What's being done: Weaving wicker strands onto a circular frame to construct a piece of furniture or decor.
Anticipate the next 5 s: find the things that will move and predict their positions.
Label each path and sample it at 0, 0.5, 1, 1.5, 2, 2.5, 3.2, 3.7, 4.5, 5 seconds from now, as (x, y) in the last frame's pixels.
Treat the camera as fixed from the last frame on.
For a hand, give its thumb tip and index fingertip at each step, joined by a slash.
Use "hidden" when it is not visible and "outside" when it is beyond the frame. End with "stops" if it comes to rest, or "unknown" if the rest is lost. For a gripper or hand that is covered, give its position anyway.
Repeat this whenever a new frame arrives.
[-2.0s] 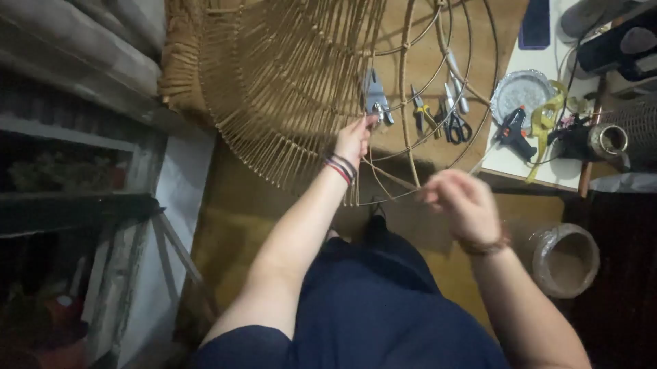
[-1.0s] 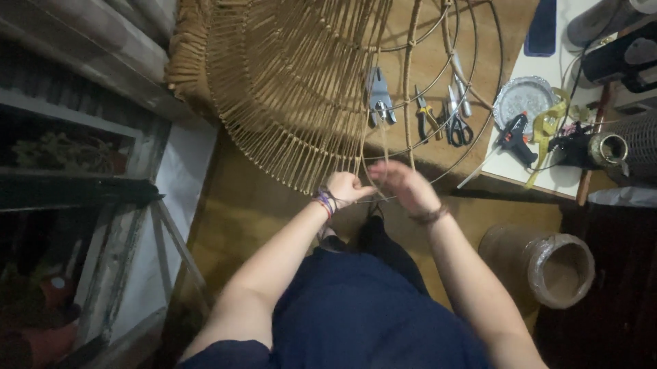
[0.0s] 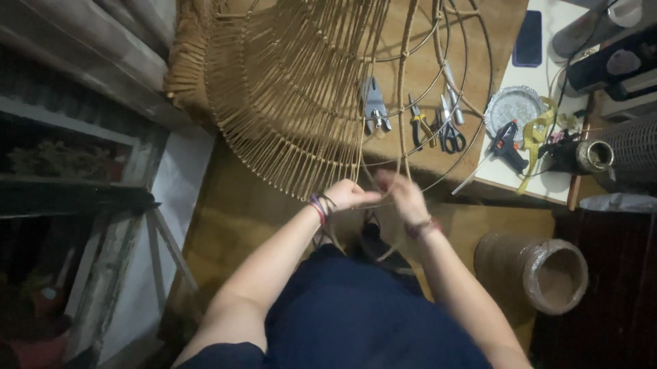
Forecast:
long tan wicker strand: (378, 195) (377, 197) (373, 199) (374, 191) (374, 187) (369, 190) (366, 222) (371, 207) (363, 147) (364, 166)
left hand: (379, 198)/(362, 206) (380, 191)/(367, 205) (375, 192)/(363, 199) (369, 195)/(354, 198) (361, 198)/(355, 197) (367, 202)/(357, 199) (364, 185)/(376, 202) (363, 185)/(363, 183) (362, 157)/(374, 168) (361, 172)/(369, 172)
right hand: (388, 184)/(376, 177) (397, 181)/(377, 182) (393, 179)/(374, 178) (399, 165)/(383, 159) (405, 159)/(384, 154) (417, 132)/(404, 123) (382, 237)/(386, 241) (397, 170)/(387, 170) (366, 123)/(369, 121) (370, 122)/(376, 121)

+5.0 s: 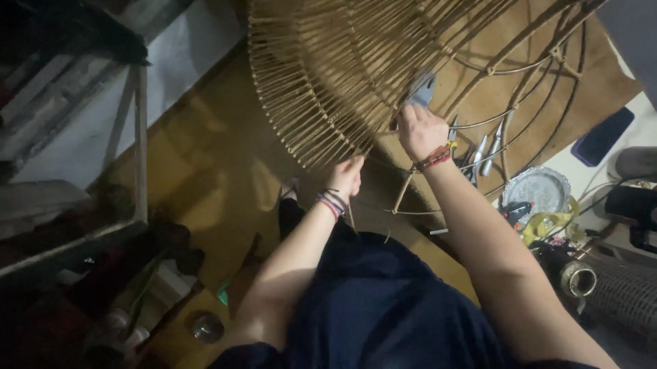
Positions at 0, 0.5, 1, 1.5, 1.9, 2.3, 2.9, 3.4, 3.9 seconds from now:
long tan wicker strand: (365, 154) (363, 188) (379, 188) (363, 209) (348, 199) (338, 206) (343, 216) (327, 225) (328, 220)
left hand: (360, 158)/(367, 162) (360, 157)/(363, 155) (371, 167)/(377, 164) (353, 156)/(373, 161) (345, 171)/(354, 181) (338, 191)/(346, 208) (329, 208)/(335, 206) (329, 212)/(324, 212) (330, 210)/(326, 210)
right hand: (400, 115)/(406, 118) (425, 140)/(417, 120) (368, 151)/(370, 159) (354, 209)/(354, 210) (429, 204)/(416, 198) (339, 229)/(344, 233) (340, 250)/(335, 252) (351, 245)/(339, 246) (352, 242)/(342, 244)

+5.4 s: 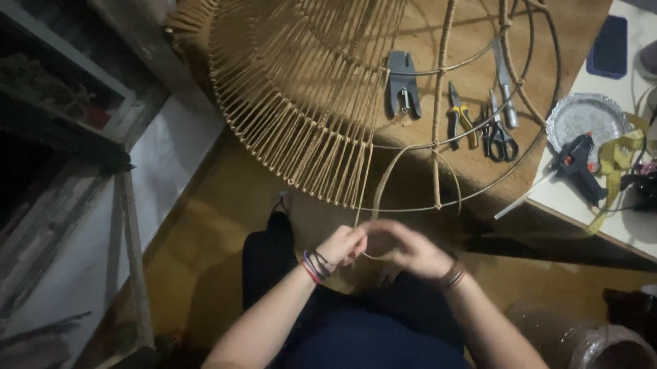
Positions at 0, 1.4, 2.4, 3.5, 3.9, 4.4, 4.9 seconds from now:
long tan wicker strand: (372, 223) (369, 246) (374, 238) (368, 257) (384, 209) (380, 249) (369, 269)
left hand: (366, 226)/(362, 256) (364, 223)/(373, 254) (367, 227)/(372, 231) (353, 222)/(369, 255) (354, 226)/(363, 219) (359, 216)/(365, 215) (355, 216)/(364, 204)
right hand: (383, 252)/(371, 221) (388, 282)/(394, 291) (393, 259)/(389, 269) (381, 255)/(375, 259) (398, 152)/(393, 168) (393, 215)/(389, 228) (369, 230)/(370, 237)

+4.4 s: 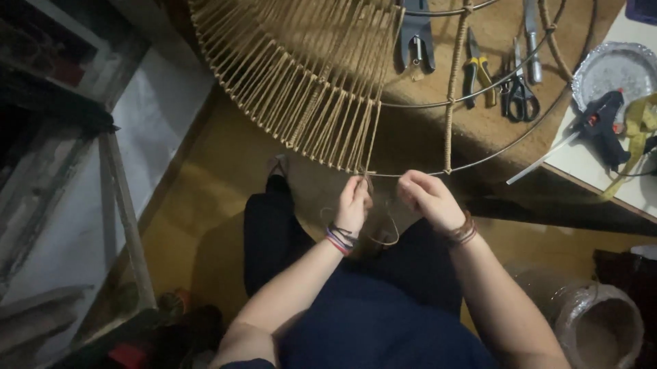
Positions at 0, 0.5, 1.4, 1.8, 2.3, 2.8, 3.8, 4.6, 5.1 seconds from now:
long tan wicker strand: (386, 215) (373, 236) (381, 146) (373, 248) (379, 233) (376, 241) (383, 230) (377, 230) (366, 219)
left hand: (363, 180)/(370, 179) (360, 180)/(370, 167) (398, 139)/(404, 129) (358, 186)/(386, 185) (372, 198)/(385, 223) (369, 211)/(379, 237) (373, 225)/(357, 225) (371, 219)/(357, 230) (370, 227)/(350, 226)
right hand: (401, 180)/(396, 194) (374, 195)/(375, 202) (377, 151)/(378, 155) (374, 250)/(381, 258) (407, 250)/(411, 252) (401, 258)/(408, 263) (389, 214)/(378, 211) (393, 222)/(381, 220) (409, 214)/(386, 213)

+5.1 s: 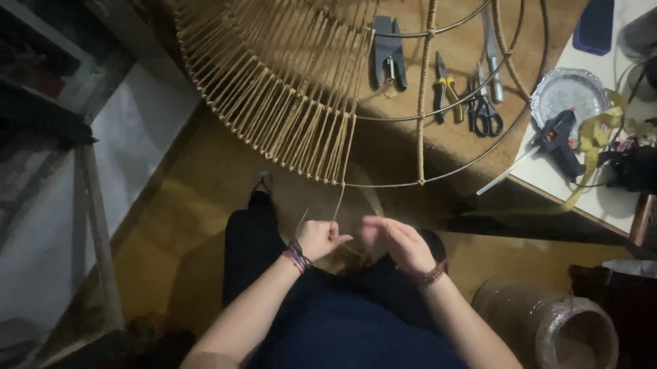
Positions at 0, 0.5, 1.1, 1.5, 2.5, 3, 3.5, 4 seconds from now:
long tan wicker strand: (347, 231) (350, 230) (348, 260) (355, 251) (346, 135) (349, 135) (364, 253) (344, 225)
left hand: (350, 239)/(331, 238) (344, 225)/(335, 230) (346, 226)/(349, 248) (328, 221)/(331, 219) (348, 164)/(338, 145) (372, 207)/(383, 208) (337, 192)/(337, 214) (343, 206)/(347, 224)
right hand: (386, 223)/(364, 222) (379, 234)/(376, 252) (379, 249)/(385, 247) (376, 251)/(376, 248) (350, 86)/(352, 95) (377, 100)/(366, 107) (426, 250)/(410, 256) (374, 235)/(368, 219)

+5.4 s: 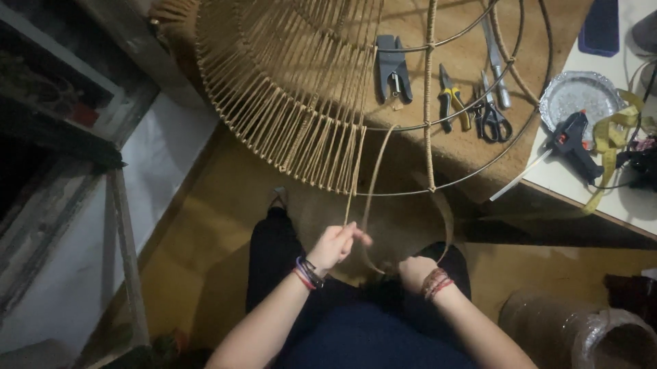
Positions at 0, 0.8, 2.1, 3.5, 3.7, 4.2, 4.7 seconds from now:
long tan wicker strand: (368, 251) (369, 245) (364, 251) (342, 147) (360, 157) (369, 161) (372, 136)
left hand: (351, 223)/(368, 240) (363, 233)/(370, 238) (358, 231)/(363, 245) (325, 155)/(340, 180) (369, 203)/(367, 211) (393, 180)/(388, 190) (395, 143)/(392, 144)
right hand: (406, 276)/(410, 279) (379, 265)/(377, 266) (377, 277)/(395, 277) (383, 132)/(366, 124) (378, 131)/(368, 125) (377, 132)/(373, 134) (359, 120)/(367, 124)

